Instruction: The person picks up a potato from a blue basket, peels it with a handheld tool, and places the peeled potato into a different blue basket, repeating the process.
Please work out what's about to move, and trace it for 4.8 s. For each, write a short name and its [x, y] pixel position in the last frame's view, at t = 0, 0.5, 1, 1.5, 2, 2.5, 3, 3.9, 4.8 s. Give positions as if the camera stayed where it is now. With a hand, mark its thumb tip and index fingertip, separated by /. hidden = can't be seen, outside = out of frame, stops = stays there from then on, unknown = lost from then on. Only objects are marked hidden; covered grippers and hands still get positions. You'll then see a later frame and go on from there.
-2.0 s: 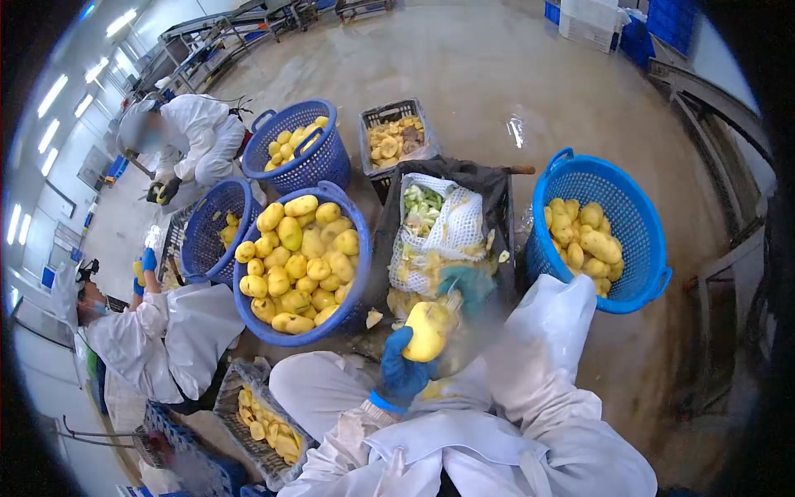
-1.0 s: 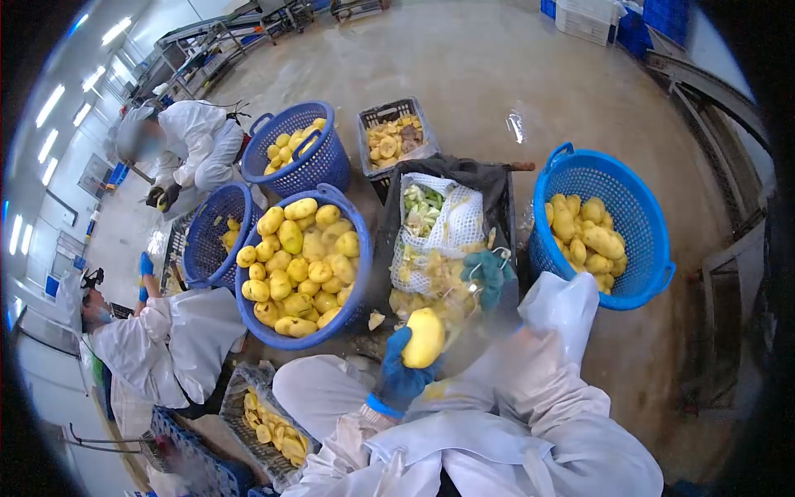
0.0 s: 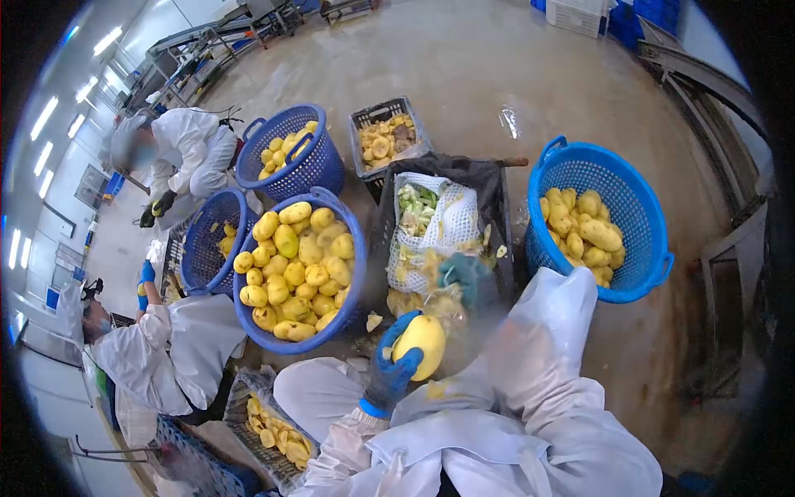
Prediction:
large yellow potato: [421, 345] [420, 342] [419, 344] [416, 355] [417, 340] [416, 336] [411, 332] [427, 343] [424, 338]
metal hand peeler: [447, 296] [437, 306] [435, 311] [431, 327] [433, 324] [448, 311] [457, 297] [441, 315] [438, 320]
left hand: [420, 354]/[415, 321] [428, 357]/[398, 309] [421, 357]/[394, 310] [389, 345]/[421, 331] [395, 325]/[422, 315] [398, 322]/[418, 311] [428, 331]/[405, 313] [400, 329]/[427, 318] [389, 327]/[424, 318]
right hand: [449, 270]/[440, 267] [451, 272]/[437, 278] [448, 272]/[434, 281] [448, 275]/[432, 285] [452, 285]/[434, 289] [463, 276]/[448, 282] [456, 274]/[448, 275] [456, 271]/[440, 278] [457, 279]/[441, 281]

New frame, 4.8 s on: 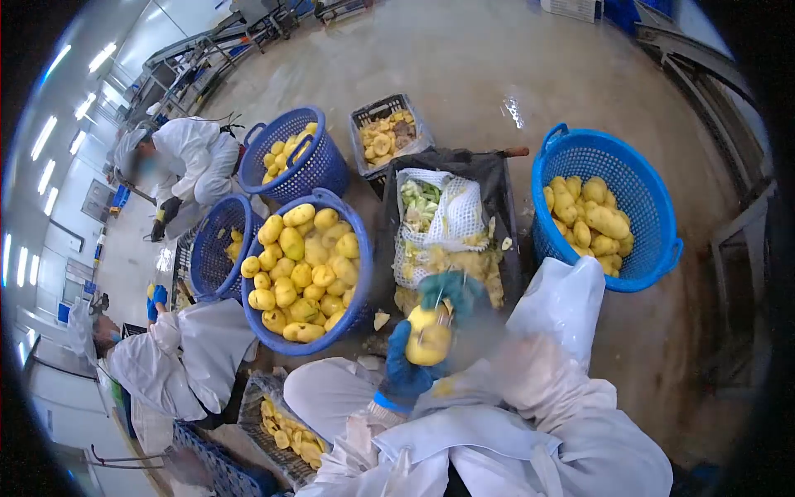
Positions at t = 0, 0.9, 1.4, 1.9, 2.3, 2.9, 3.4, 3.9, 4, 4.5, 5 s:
large yellow potato: [429, 335] [427, 338] [421, 332] [418, 336] [406, 324] [418, 334] [420, 325] stops
metal hand peeler: [441, 317] [462, 282] [432, 324] [457, 294] [478, 283] [467, 276] [465, 278] [462, 284] stops
left hand: [393, 326]/[429, 315] [402, 335]/[424, 312] [391, 323]/[419, 310] [393, 329]/[418, 312] [407, 328]/[390, 298] [394, 324]/[422, 310] [397, 314]/[419, 305] [403, 311]/[423, 301] [401, 311]/[420, 301] [404, 317]/[415, 307] [398, 312]/[413, 306]
right hand: [459, 274]/[443, 277] [462, 259]/[451, 263] [467, 269]/[448, 272] [468, 262]/[455, 264] [493, 241]/[474, 250] [482, 250]/[466, 253] [480, 255]/[462, 261] [468, 267]/[451, 270] [472, 267]/[457, 269] [489, 260]/[473, 265] [479, 262]/[461, 265]

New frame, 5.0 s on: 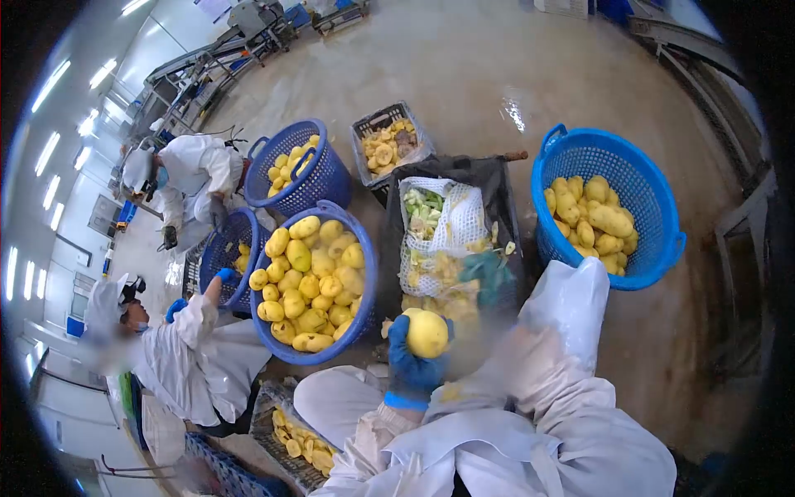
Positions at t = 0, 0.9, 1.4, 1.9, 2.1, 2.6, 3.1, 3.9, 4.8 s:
large yellow potato: [425, 333] [424, 330] [420, 328] [417, 322] [410, 324] [420, 328] [427, 337] [422, 333] hidden
metal hand peeler: [470, 291] [478, 279] [470, 286] [461, 295] [449, 308] [433, 320] [442, 310] hidden [491, 260]
left hand: [402, 319]/[417, 313] [410, 318]/[413, 309] [394, 314]/[409, 306] [392, 313]/[412, 304] [393, 316]/[412, 306] [451, 337]/[426, 308] [414, 327]/[435, 315] [443, 338]/[418, 314] [302, 267]/[296, 257]
right hand: [480, 268]/[462, 271] [485, 260]/[469, 261] [488, 263]/[466, 266] [477, 264]/[463, 270] [478, 264]/[456, 267] [459, 269]/[440, 276] [451, 276]/[443, 277] [449, 259]/[437, 267] [491, 208]/[484, 226]

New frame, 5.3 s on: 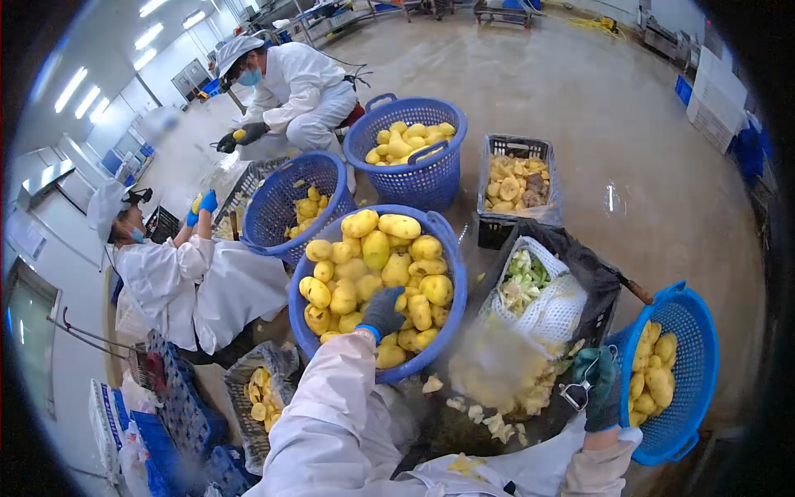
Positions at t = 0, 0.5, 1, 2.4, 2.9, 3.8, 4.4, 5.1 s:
metal hand peeler: [576, 394] [552, 406] [519, 434] [505, 432] [552, 406] [552, 425] [540, 422] [497, 444]
oblong yellow potato: [400, 303] [466, 387] [493, 427] [489, 441] [482, 447] [477, 441] [482, 445] [479, 451]
left hand: [401, 317]/[403, 291] [446, 370]/[475, 360] [480, 418]/[503, 404] [495, 462]/[497, 416] [493, 462]/[485, 415] [465, 431]/[489, 422] [477, 438]/[491, 429] [485, 461]/[490, 437]
right hand: [605, 351]/[588, 357] [559, 395]/[557, 383] [537, 409]/[527, 403] [545, 401]/[527, 396] [571, 382]/[554, 379] [573, 408]/[558, 396] [571, 402]/[543, 396] [544, 414]/[526, 414]

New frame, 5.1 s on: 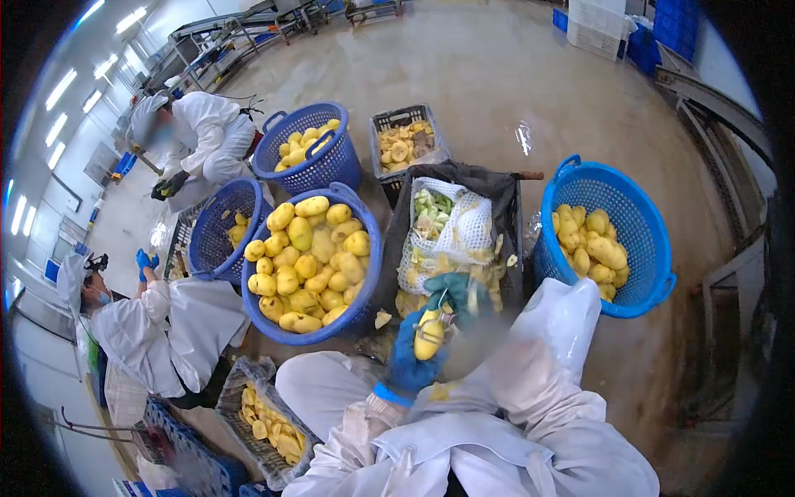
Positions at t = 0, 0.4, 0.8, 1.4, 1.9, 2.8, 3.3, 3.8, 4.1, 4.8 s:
metal hand peeler: [439, 318] [466, 290] [463, 292] [468, 288] [453, 301] [482, 285] [443, 311] [485, 285] [443, 305] [456, 301]
left hand: [441, 343]/[430, 316] [441, 345]/[431, 319] [432, 341]/[423, 318] [443, 346]/[427, 306] [437, 350]/[404, 300] [427, 340]/[410, 301] [405, 321]/[429, 309] [399, 317]/[426, 308] [421, 330]/[429, 314] [424, 330]/[422, 313]
right hand: [464, 275]/[448, 280] [478, 264]/[464, 268] [475, 263]/[460, 268] [484, 256]/[467, 262] [469, 265]/[450, 279] [496, 252]/[481, 255] [468, 269]/[453, 277] [503, 253]/[485, 258] [470, 267]/[451, 273] [472, 275]/[456, 279]

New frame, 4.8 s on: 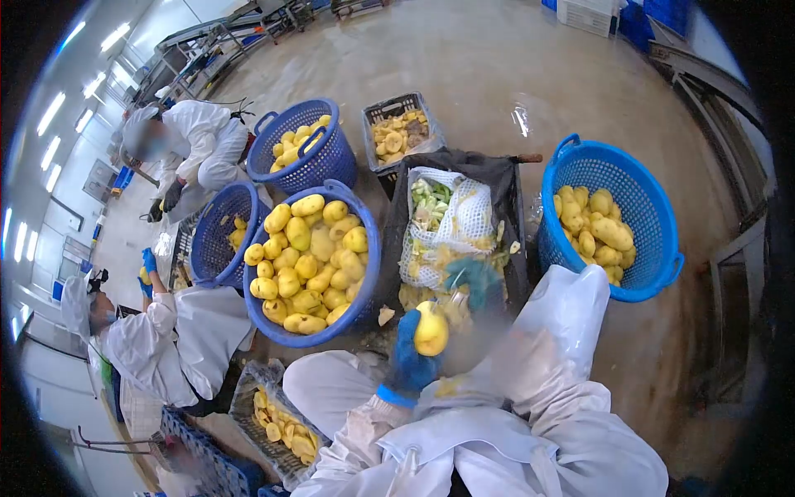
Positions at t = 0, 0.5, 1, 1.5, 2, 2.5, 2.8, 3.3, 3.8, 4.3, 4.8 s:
metal hand peeler: [457, 296] [444, 313] [447, 306] [479, 284] [462, 318] [485, 289] [474, 294] [480, 284] [467, 289] [479, 278] [436, 287]
oblong yellow potato: [430, 329] [432, 337] [429, 340] [429, 330] [442, 341] [441, 338] [436, 332] [431, 327] [429, 322] [417, 327] [421, 318]
left hand: [425, 328]/[422, 310] [442, 345]/[436, 319] [440, 349]/[430, 325] [421, 326]/[426, 307] [441, 348]/[447, 324] [450, 351]/[435, 315] [444, 339]/[425, 305] [436, 338]/[421, 311] [433, 332]/[414, 305] [394, 321]/[428, 309] [401, 314]/[421, 302]
right hand: [471, 268]/[455, 272] [466, 265]/[452, 272] [462, 268]/[452, 269] [495, 247]/[477, 254] [469, 278]/[459, 286] [502, 256]/[489, 259] [499, 257]/[481, 264] [507, 255]/[494, 258] [489, 259]/[473, 259] [500, 243]/[476, 249] [461, 247]/[447, 250]

